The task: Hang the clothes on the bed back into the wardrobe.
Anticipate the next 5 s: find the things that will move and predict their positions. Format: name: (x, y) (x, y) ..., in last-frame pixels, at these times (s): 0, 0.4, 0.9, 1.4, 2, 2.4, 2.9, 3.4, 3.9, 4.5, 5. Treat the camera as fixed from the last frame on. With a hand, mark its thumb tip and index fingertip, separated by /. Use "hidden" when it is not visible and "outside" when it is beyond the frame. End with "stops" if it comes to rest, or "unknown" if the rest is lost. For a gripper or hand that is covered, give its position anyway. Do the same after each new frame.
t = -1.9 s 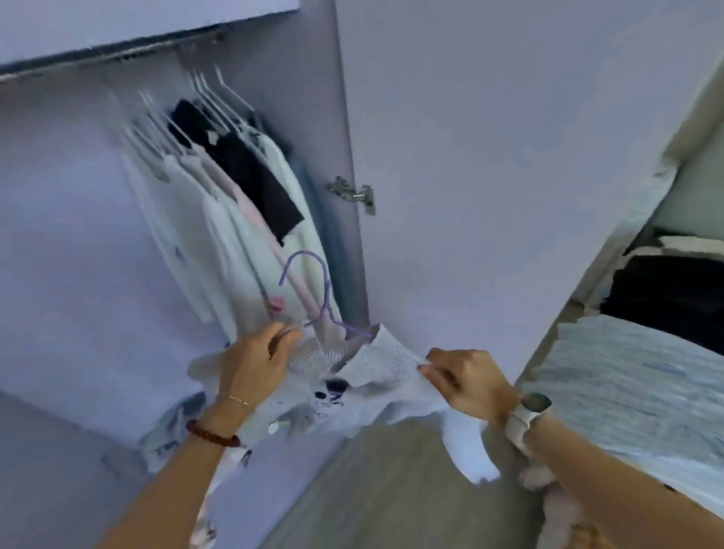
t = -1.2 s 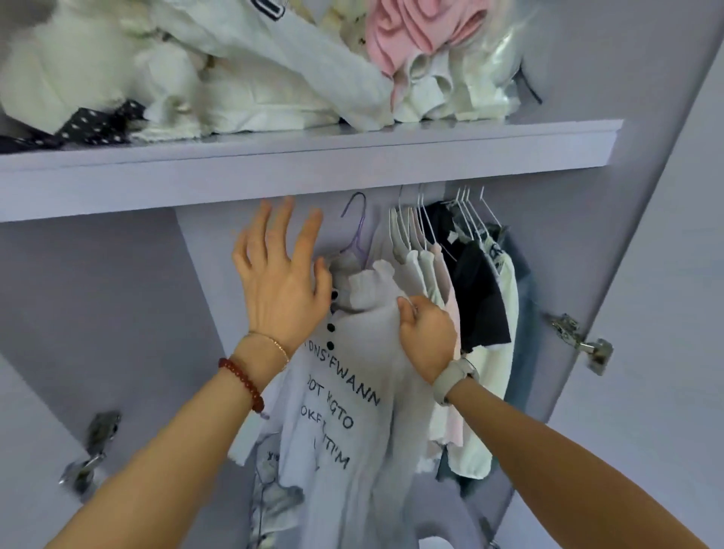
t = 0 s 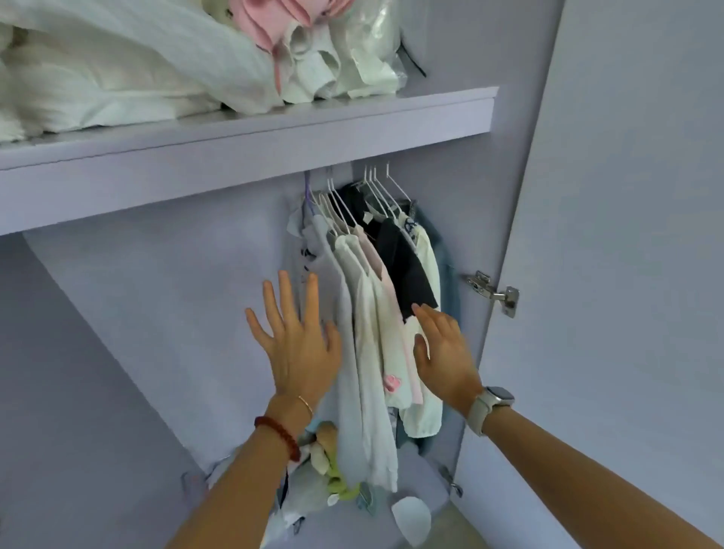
orange plaid shirt on hanger: outside outside outside outside outside hidden outside outside (379, 463) (337, 449) (297, 356)
left hand: (325, 322)/(309, 272) (594, 505)/(588, 455) outside unknown
right hand: (417, 334)/(414, 312) outside unknown

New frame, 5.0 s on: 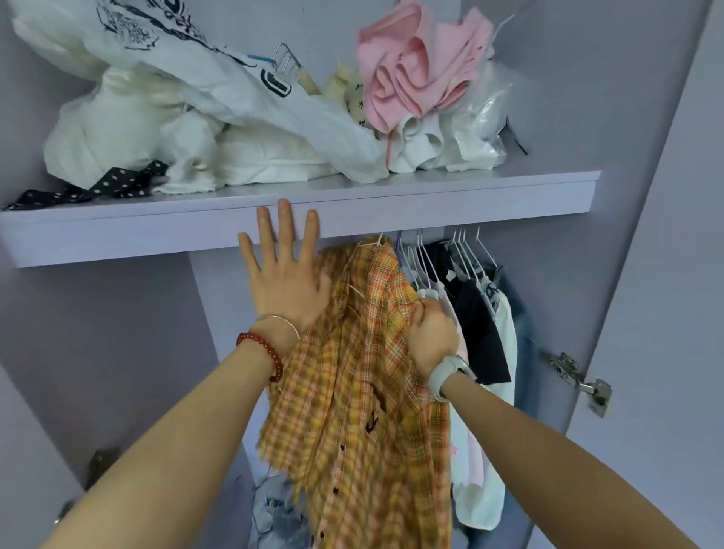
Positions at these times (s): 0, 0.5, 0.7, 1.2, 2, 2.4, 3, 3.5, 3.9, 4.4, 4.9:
orange plaid shirt on hanger: (362, 396) (369, 397) (383, 397) (391, 403) stops
left hand: (321, 266)/(306, 211) (330, 263)/(305, 209) (331, 263)/(306, 208) (330, 263)/(306, 208) (392, 382)/(385, 335) outside unknown
right hand: (421, 300)/(419, 305) (384, 308)/(391, 306) (399, 311)/(403, 302) (417, 310)/(418, 305) (489, 432)/(492, 407) outside unknown

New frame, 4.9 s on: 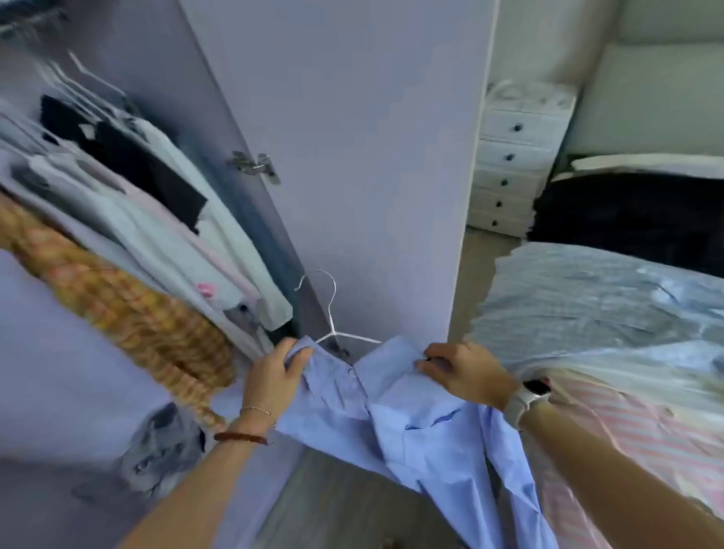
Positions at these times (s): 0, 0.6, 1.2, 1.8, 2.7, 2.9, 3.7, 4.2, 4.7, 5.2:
blue button-up shirt on hanger: (413, 430) (141, 397) (38, 375) (57, 307) (155, 339) stops
black trousers on pink hanger: (633, 221) (633, 221) (633, 221) (633, 221) (633, 221) (633, 221) (633, 221) (633, 221) (625, 226) (642, 201)
left hand: (304, 349)/(300, 365) outside outside outside (266, 324)/(259, 305) (358, 325)/(358, 307) (674, 259)/(681, 239) (690, 228)/(699, 210) (668, 247)/(677, 232) (687, 135)/(685, 118)
right hand: (417, 359)/(427, 363) (124, 295)/(146, 297) outside outside/(4, 187) (316, 279)/(321, 269) (421, 303)/(431, 288) outside outside outside outside

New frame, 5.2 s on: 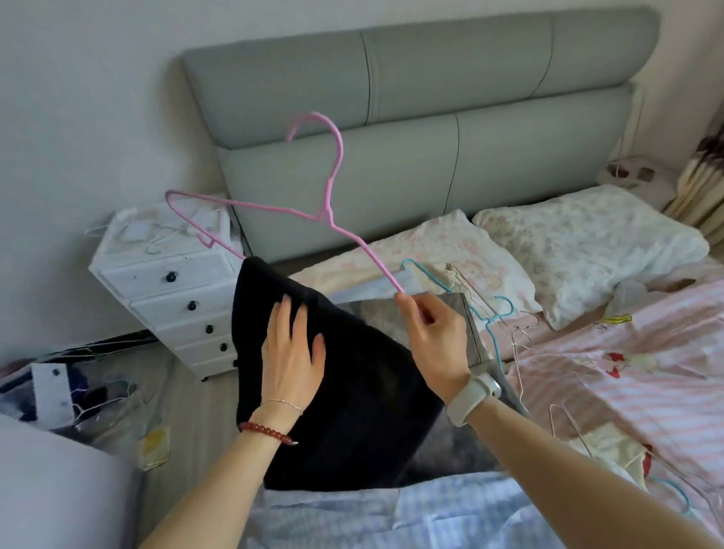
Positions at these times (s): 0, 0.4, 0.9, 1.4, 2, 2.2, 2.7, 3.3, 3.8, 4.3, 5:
left hand: (319, 335)/(303, 305) (271, 200)/(249, 191) unknown
right hand: (400, 292)/(405, 320) outside/(475, 42) unknown

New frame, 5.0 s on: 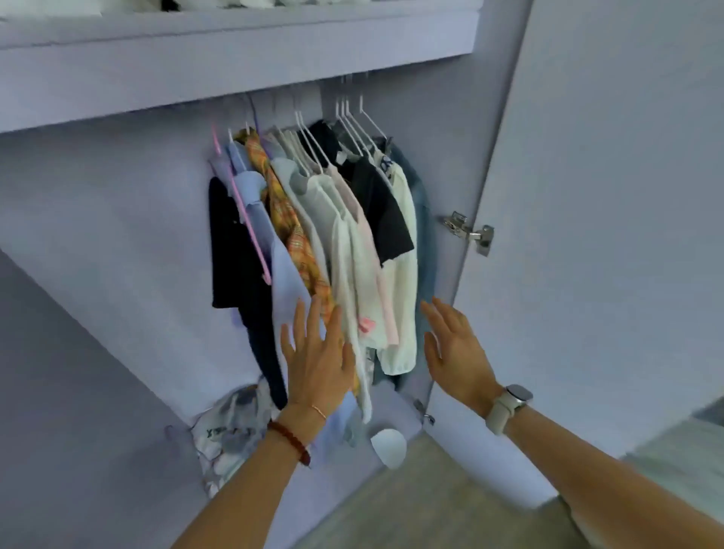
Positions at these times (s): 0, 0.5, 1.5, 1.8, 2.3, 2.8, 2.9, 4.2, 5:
camouflage trousers on white hanger: outside outside outside outside outside outside outside outside (237, 491)
left hand: (348, 341)/(338, 313) outside outside outside outside outside outside (645, 522)/(595, 509) (156, 374)/(149, 349)
right hand: (427, 332)/(424, 312) outside outside outside outside outside outside outside/(714, 495) (237, 327)/(244, 345)

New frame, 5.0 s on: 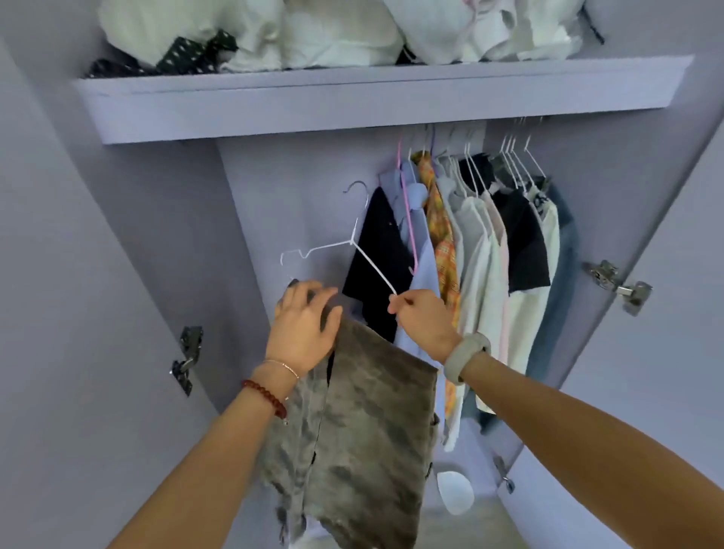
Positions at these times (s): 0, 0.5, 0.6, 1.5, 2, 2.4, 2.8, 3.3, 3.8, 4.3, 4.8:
camouflage trousers on white hanger: (351, 424) (362, 274) (368, 265) (391, 260) hidden hidden hidden hidden hidden hidden hidden
left hand: (340, 308)/(333, 293) (325, 163)/(326, 103) (326, 164)/(326, 101) (403, 327)/(400, 291) outside outside outside outside outside outside unknown
right hand: (395, 299)/(394, 315) (387, 197)/(382, 210) (388, 193)/(382, 209) (475, 333)/(476, 312) outside unknown

